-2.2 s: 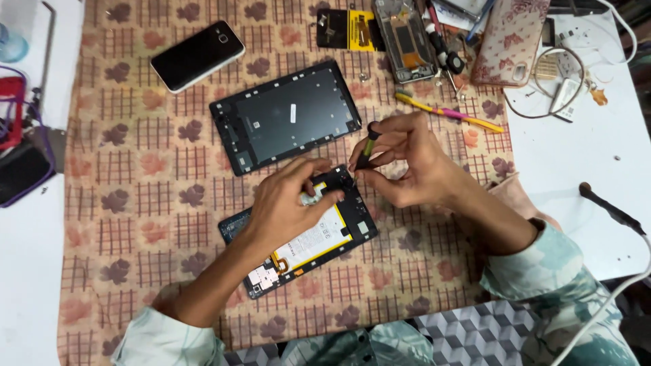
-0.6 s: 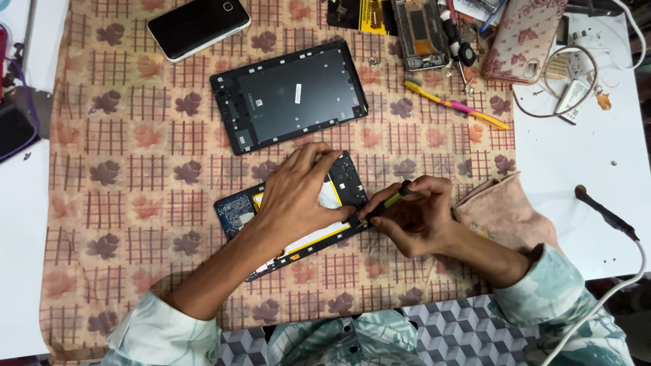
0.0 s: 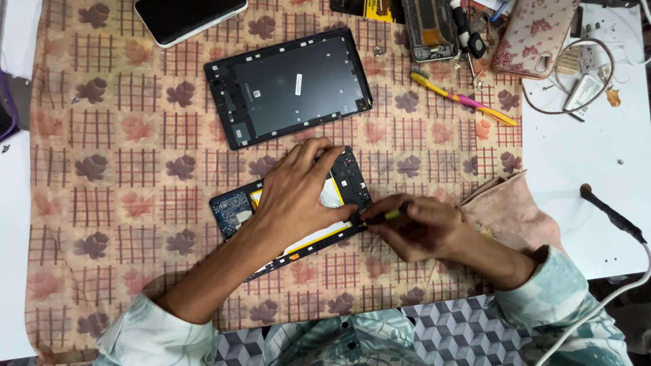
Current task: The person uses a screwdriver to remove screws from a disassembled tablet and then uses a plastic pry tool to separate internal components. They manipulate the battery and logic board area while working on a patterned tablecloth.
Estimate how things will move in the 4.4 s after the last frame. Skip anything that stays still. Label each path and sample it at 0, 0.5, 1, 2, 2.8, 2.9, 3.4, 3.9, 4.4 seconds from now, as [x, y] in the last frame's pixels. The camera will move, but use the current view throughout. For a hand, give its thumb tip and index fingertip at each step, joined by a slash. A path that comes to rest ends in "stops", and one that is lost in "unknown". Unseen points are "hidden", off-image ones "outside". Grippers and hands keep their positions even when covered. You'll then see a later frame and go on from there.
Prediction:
black and green precision screwdriver: [384, 216] [382, 229] [378, 218] [370, 216] [375, 215] [366, 225] [371, 224] [362, 232] [396, 185]
left hand: [349, 215]/[335, 149] [349, 215]/[335, 153] [350, 214]/[335, 150] [349, 215]/[335, 149] [350, 214]/[336, 149] [355, 215]/[336, 146] [347, 215]/[335, 150] [293, 116]/[303, 106] [227, 77]/[242, 62]
right hand: [377, 232]/[404, 202] [382, 251]/[382, 234] [366, 238]/[371, 204] [367, 238]/[370, 209] [365, 235]/[364, 211] [366, 235]/[367, 220] [373, 235]/[388, 201] [364, 244]/[373, 233] [378, 207]/[417, 165]

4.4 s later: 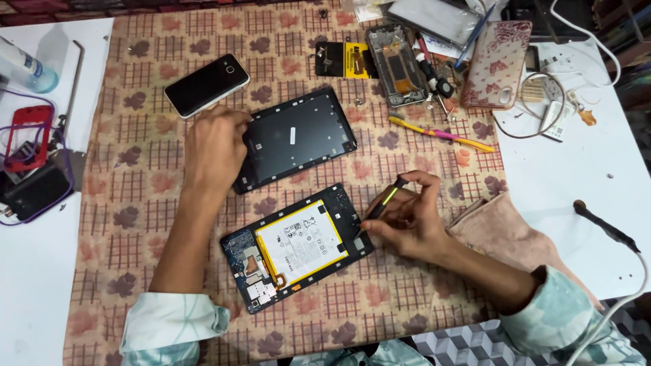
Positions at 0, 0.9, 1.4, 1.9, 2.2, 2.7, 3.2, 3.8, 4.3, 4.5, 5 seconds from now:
black and green precision screwdriver: [382, 203] [390, 207] [382, 216] [382, 217] [372, 231] [400, 198] [399, 195] [363, 219] [368, 209] [372, 201] [374, 199]
left hand: [236, 126]/[248, 115] [329, 184]/[338, 192] [331, 185]/[341, 198] [331, 186]/[342, 197] [335, 191]/[343, 196] [340, 199]/[350, 198] [310, 184]/[320, 179] [301, 191]/[312, 183] [311, 214]/[322, 197] [321, 231]/[324, 208] [324, 221]/[328, 212]
right hand: [370, 225]/[397, 184] [390, 218]/[409, 209] [397, 227]/[404, 231] [383, 230]/[392, 228] [373, 234]/[394, 242] [390, 203]/[423, 188] [389, 203]/[415, 185] [361, 224]/[377, 212] [374, 211]/[391, 197] [380, 201]/[396, 190] [381, 197]/[395, 187]

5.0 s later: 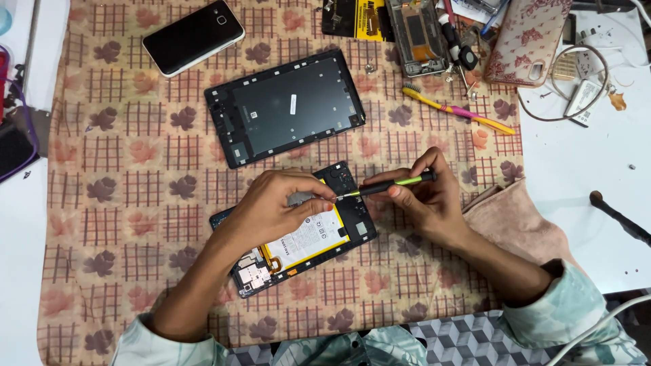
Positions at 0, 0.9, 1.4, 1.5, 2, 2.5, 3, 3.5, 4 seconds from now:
black and green precision screwdriver: [387, 185] [402, 207] [410, 208] [411, 203] [408, 220] [402, 224] [393, 236] [393, 230] [394, 230]
left hand: [329, 208]/[333, 197] [320, 193]/[329, 184] [340, 215]/[344, 206] [339, 216]/[343, 209] [345, 224]/[344, 216] stops
right hand: [395, 184]/[412, 173] [412, 208]/[412, 204] [405, 216]/[409, 203] [403, 213]/[406, 200] [403, 232]/[409, 210] [391, 231]/[399, 217] [379, 242]/[397, 221] [397, 248]/[381, 232] [389, 247]/[402, 225]

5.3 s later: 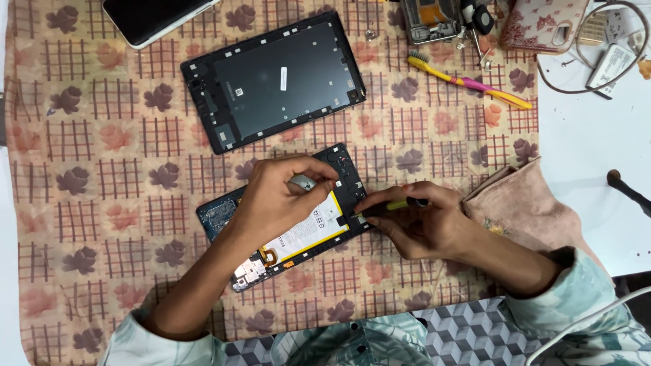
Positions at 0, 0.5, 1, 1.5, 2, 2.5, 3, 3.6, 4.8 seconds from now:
black and green precision screwdriver: [387, 206] [396, 199] [387, 202] [389, 200] [391, 200] [387, 203] [389, 201] [397, 197] [404, 193]
left hand: [328, 185]/[334, 176] [326, 187]/[334, 178] [328, 188]/[335, 180] [328, 189]/[335, 181] [328, 191]/[336, 181] [325, 197]/[339, 185] [324, 201]/[339, 187] [333, 217]/[344, 193] [344, 217]/[346, 209]
right hand: [378, 220]/[404, 191] [383, 214]/[414, 181] [372, 216]/[400, 187] [376, 216]/[404, 186] [379, 214]/[406, 186] [375, 216]/[405, 197] [378, 214]/[408, 196] [383, 207]/[419, 188] [388, 204]/[428, 182]

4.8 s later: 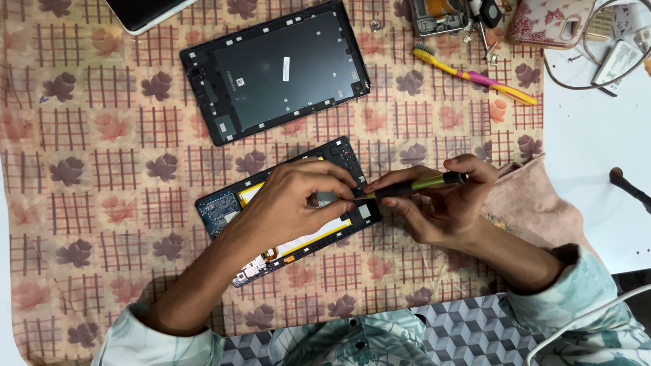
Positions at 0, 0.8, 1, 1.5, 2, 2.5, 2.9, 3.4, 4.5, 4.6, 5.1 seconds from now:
black and green precision screwdriver: [409, 187] [407, 194] [408, 194] [408, 192] [414, 194] [411, 196] [410, 196] [405, 201] [375, 231] [377, 240] [390, 230]
opened tablet with white and yellow battery: [287, 211] [287, 211] [287, 211] [287, 211] [287, 211] [287, 211] [287, 211] [287, 211] [270, 222] [270, 225] [276, 234]
left hand: [347, 210]/[348, 202] [343, 213]/[344, 208] [344, 212]/[344, 207] [343, 210]/[344, 201] [334, 202]/[350, 183] [333, 200]/[348, 183] [332, 199]/[347, 184] [333, 198]/[348, 182] [346, 218]/[336, 201] [346, 221]/[337, 203] [348, 227]/[342, 208]
right hand: [392, 197]/[435, 176] [387, 203]/[434, 177] [387, 202]/[437, 174] [387, 201]/[434, 179] [403, 211]/[431, 170] [400, 215]/[422, 175] [399, 215]/[421, 177] [400, 216]/[407, 189] [382, 247]/[388, 233] [381, 244]/[389, 234] [371, 243]/[396, 205]

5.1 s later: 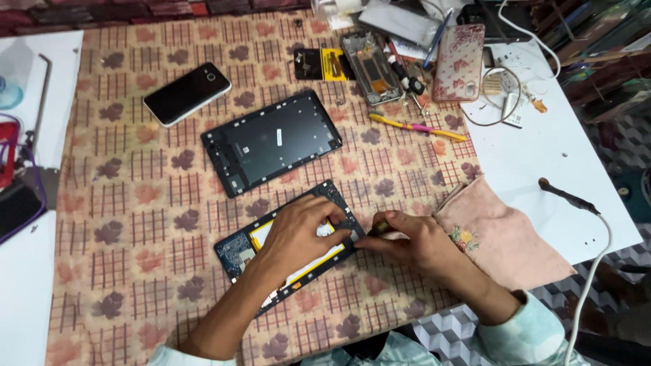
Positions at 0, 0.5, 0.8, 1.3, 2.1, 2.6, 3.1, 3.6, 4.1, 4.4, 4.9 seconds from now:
black and green precision screwdriver: [378, 228] [369, 231] [366, 212] [367, 211] [368, 216] [363, 218] [366, 213] [360, 215] [374, 187] [399, 131] [397, 136]
opened tablet with white and yellow battery: [290, 245] [289, 240] [288, 237] [289, 228] [293, 230] [290, 228] [293, 226] [288, 230] [295, 229] [302, 218] [300, 212]
left hand: [347, 236]/[339, 223] [344, 232]/[339, 218] [344, 230]/[338, 216] [346, 221]/[340, 209] [331, 200]/[333, 187] [317, 192]/[309, 154] [322, 192]/[315, 153] [346, 246]/[329, 161] [348, 248]/[330, 157] [359, 237]/[337, 142] [334, 250]/[304, 171]
right hand: [367, 247]/[378, 202] [371, 249]/[382, 218] [367, 231]/[376, 197] [373, 234]/[380, 202] [380, 230]/[382, 204] [372, 236]/[382, 205] [368, 233]/[384, 206] [368, 230]/[381, 204] [370, 206]/[387, 162] [386, 138]/[422, 102] [390, 134]/[412, 107]

